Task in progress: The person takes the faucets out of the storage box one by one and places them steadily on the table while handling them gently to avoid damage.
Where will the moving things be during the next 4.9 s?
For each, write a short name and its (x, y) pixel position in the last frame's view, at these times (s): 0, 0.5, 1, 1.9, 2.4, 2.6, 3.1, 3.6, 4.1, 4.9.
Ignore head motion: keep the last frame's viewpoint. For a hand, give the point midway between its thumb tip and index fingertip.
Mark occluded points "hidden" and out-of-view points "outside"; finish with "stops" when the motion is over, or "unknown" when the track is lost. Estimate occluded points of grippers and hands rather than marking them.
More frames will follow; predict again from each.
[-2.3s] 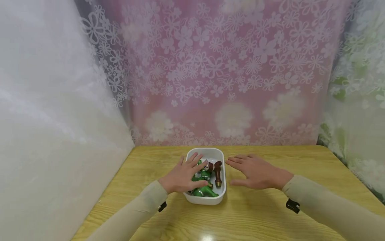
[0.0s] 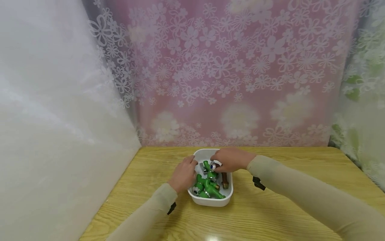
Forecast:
brown faucet: (224, 175) (222, 172) (222, 172) (225, 165) (235, 164) (239, 166) (247, 170) (249, 175) (248, 175) (246, 177)
right hand: (217, 166) (216, 170) (215, 169) (219, 162) (229, 160) (233, 161) (240, 167) (241, 173) stops

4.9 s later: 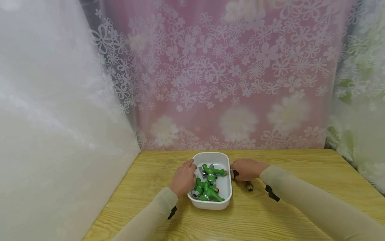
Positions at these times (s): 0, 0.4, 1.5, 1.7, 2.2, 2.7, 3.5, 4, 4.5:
right hand: (237, 175) (242, 176) (238, 172) (238, 168) (228, 165) (216, 170) (209, 174) (210, 176) (212, 178)

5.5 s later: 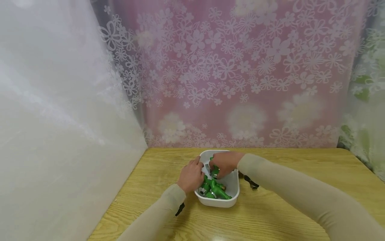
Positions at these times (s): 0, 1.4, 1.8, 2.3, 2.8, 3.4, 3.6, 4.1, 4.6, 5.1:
green faucet: (217, 169) (229, 164) (240, 163) (255, 166) (265, 168) (268, 173) stops
right hand: (218, 175) (233, 166) (243, 165) (255, 169) (265, 170) (269, 176) stops

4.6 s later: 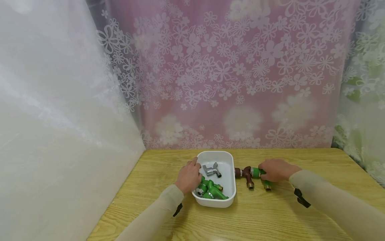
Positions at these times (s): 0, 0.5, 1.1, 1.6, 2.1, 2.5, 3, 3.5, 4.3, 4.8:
right hand: (264, 176) (264, 175) (263, 174) (263, 173) (252, 173) (250, 175) (253, 174) (255, 175) (256, 173) (251, 168)

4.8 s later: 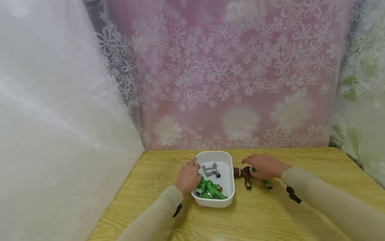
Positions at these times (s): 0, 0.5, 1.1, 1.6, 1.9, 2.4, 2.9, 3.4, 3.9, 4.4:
right hand: (249, 167) (233, 163) (218, 165) (215, 168) (214, 169) (213, 171) (212, 173) (213, 173) (212, 173) (215, 170)

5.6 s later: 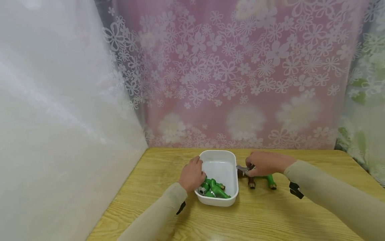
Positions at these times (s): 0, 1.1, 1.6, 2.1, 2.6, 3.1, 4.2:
small silver faucet: (246, 169) (283, 171) (285, 177) (285, 178) (282, 177) (282, 177) hidden
right hand: (251, 173) (288, 176) (290, 180) (291, 181) (287, 180) (287, 177) (242, 172)

